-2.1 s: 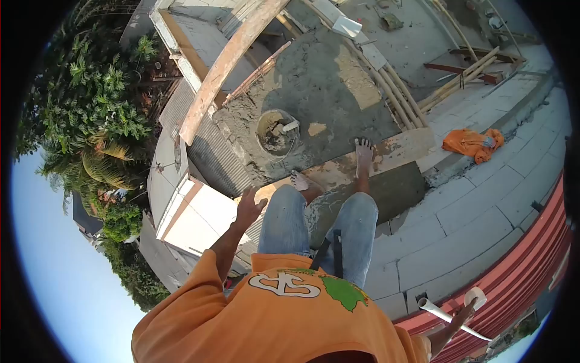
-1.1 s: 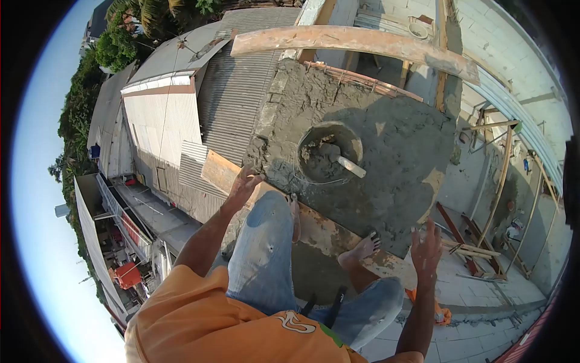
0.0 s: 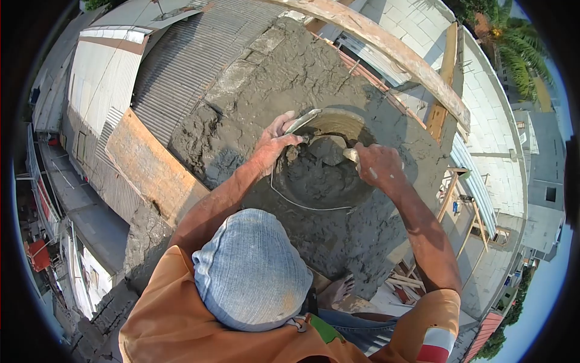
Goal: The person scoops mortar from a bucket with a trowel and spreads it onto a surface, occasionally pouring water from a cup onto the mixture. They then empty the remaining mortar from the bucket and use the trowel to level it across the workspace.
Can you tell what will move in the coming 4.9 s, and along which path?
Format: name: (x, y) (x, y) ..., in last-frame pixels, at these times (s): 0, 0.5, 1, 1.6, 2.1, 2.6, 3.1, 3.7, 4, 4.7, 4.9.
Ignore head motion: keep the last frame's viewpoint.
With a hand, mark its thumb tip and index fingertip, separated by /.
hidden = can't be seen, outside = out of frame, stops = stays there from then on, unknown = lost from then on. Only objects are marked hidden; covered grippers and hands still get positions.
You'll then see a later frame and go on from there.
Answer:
mortar trowel with wooden handle: (344, 152) (374, 197) (350, 216) (340, 216) (337, 202) (354, 134) (288, 51) (286, 48) (305, 38) (301, 58) (298, 59)
mortar bucket with wire handle: (325, 159) (346, 184) (350, 186) (347, 186) (329, 171) stops
left hand: (298, 137)/(294, 112) (328, 174)/(335, 134) (332, 176)/(334, 137) (325, 171)/(322, 131) (292, 133)/(290, 116) (198, 172)/(183, 155) (196, 181)/(177, 162) stops
right hand: (363, 163)/(364, 150) (382, 210)/(383, 191) (354, 229)/(362, 213) (338, 228)/(349, 213) (339, 221)/(349, 207) (356, 153)/(368, 139) (274, 51)/(283, 54) (277, 40)/(273, 52) (287, 32)/(297, 40) (293, 65)/(306, 65) (289, 64)/(301, 67)

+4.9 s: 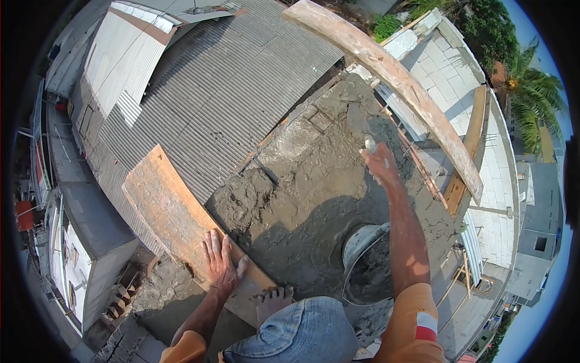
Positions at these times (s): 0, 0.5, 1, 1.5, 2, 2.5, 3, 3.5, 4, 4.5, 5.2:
mortar trowel with wooden handle: (366, 138) (369, 130) (450, 173) (366, 125) (339, 149) (375, 119) (372, 117) (344, 87) (356, 96) (372, 122) (356, 145)
right hand: (362, 149)/(373, 156) (361, 135)/(367, 139) (450, 174)/(443, 179) (359, 128)/(368, 133) (345, 168)/(355, 156) (381, 130)/(384, 126) (379, 124)/(382, 121) (359, 100)/(354, 85) (379, 109)/(373, 93) (367, 139)/(374, 132) (361, 163)/(367, 148)

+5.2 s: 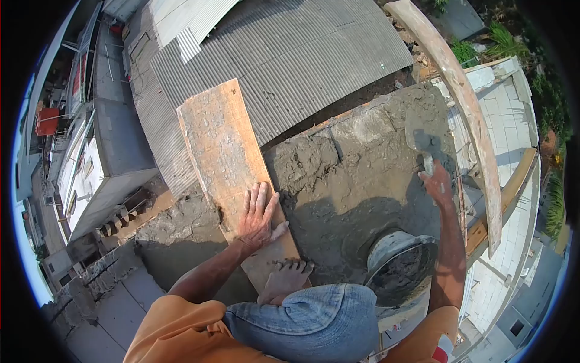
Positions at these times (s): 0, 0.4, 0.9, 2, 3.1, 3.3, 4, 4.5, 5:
mortar trowel with wooden handle: (423, 153) (445, 171) (439, 289) (388, 302) (417, 302) (430, 286) (377, 144) (404, 149) (393, 150)
mortar bucket with wire handle: (401, 268) (401, 268) (401, 268) (401, 289) (395, 270) stops
left hand: (284, 220)/(274, 190) (285, 219)/(275, 190) (348, 244)/(341, 203) (403, 284)/(425, 257) (404, 247)/(400, 210) (343, 231)/(336, 195) (288, 218)/(283, 188) stops
right hand: (422, 172)/(431, 161) (438, 180)/(446, 178) (433, 311)/(446, 304) (383, 313)/(392, 306) (409, 321)/(414, 315) (422, 308)/(426, 303) (376, 150)/(365, 148) (404, 160)/(410, 164) (390, 168)/(397, 167)

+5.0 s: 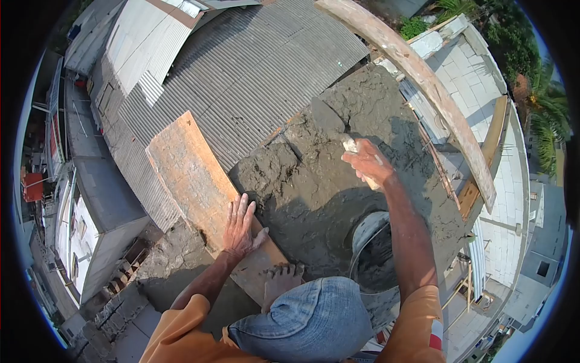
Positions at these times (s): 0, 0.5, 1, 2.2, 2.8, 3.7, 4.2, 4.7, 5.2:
mortar trowel with wooden handle: (343, 135) (356, 159) (343, 169) (435, 272) (382, 280) (396, 189) (333, 132) (328, 159) (316, 181)
mortar bucket with wire handle: (375, 251) (375, 251) (375, 251) (390, 260) (390, 261) (385, 249) stops
left hand: (263, 227)/(252, 199) (264, 227)/(253, 199) (265, 226)/(254, 199) (384, 254)/(396, 218) (382, 259)/(396, 222) (250, 224)/(232, 200) (251, 226)/(234, 202) (251, 227)/(237, 201) (251, 228)/(239, 202)
right hand: (343, 152)/(352, 150) (357, 172)/(364, 178) (350, 186)/(361, 177) (428, 286)/(436, 272) (382, 294)/(388, 284) (407, 208)/(411, 183) (358, 146)/(351, 132) (333, 172)/(347, 169) (320, 196)/(331, 193)

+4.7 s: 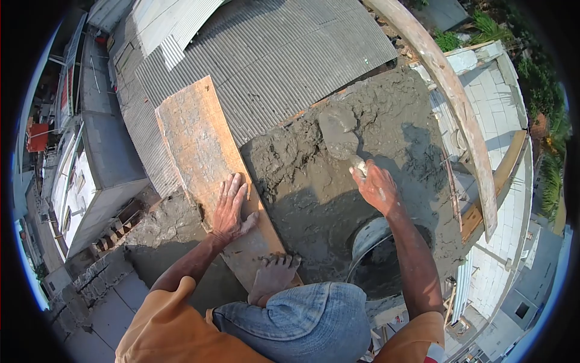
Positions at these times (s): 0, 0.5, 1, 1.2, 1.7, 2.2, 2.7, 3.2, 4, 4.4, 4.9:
mortar trowel with wooden handle: (350, 154) (333, 174) (359, 161) (345, 155) (366, 153) (358, 166) (333, 189) (312, 202) (348, 148) (437, 254) (405, 258)
left hand: (255, 210)/(245, 181) (254, 211)/(247, 181) (254, 211)/(247, 181) (254, 212)/(248, 182) (253, 211)/(248, 182) (253, 211)/(248, 182) (254, 211)/(249, 183) (255, 209)/(252, 183) (256, 210)/(252, 182) (259, 210)/(253, 182) (395, 238)/(411, 209)
right hand: (352, 168)/(366, 168) (334, 191)/(346, 190) (364, 177)/(376, 174) (350, 174)/(364, 170) (367, 167)/(379, 164) (356, 175)/(366, 178) (323, 198)/(326, 210) (301, 210)/(308, 219) (342, 159)/(348, 169) (430, 264)/(434, 260) (405, 279)/(413, 269)

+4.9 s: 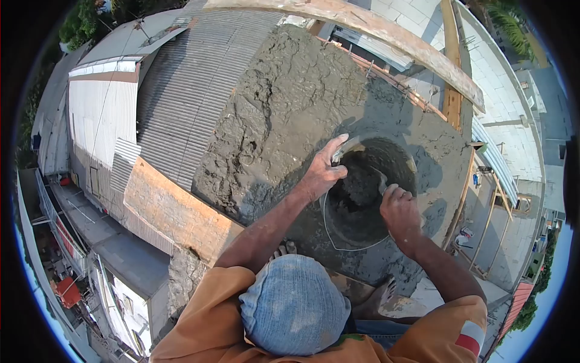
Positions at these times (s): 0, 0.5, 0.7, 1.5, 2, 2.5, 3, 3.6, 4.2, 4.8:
mortar trowel with wooden handle: (382, 181) (380, 211) (407, 213) (373, 236) (390, 214) (343, 109) (270, 62) (279, 79) (290, 61) (294, 56)
mortar bucket with wire handle: (368, 189) (378, 202) (381, 210) (382, 212) (365, 193) stops
left hand: (344, 171)/(344, 135) (359, 191)/(361, 147) (368, 202)/(376, 162) (367, 219)/(375, 178) (339, 178)/(320, 143) (231, 209)/(209, 192) (238, 212)/(215, 193) unknown
right hand: (397, 202)/(398, 187) (398, 228)/(401, 212) (416, 234)/(421, 218) (378, 252)/(381, 244) (401, 241)/(404, 233) (344, 124)/(351, 128) (267, 61)/(263, 67) (279, 92)/(296, 91) (298, 74)/(307, 64) (293, 63)/(307, 64)

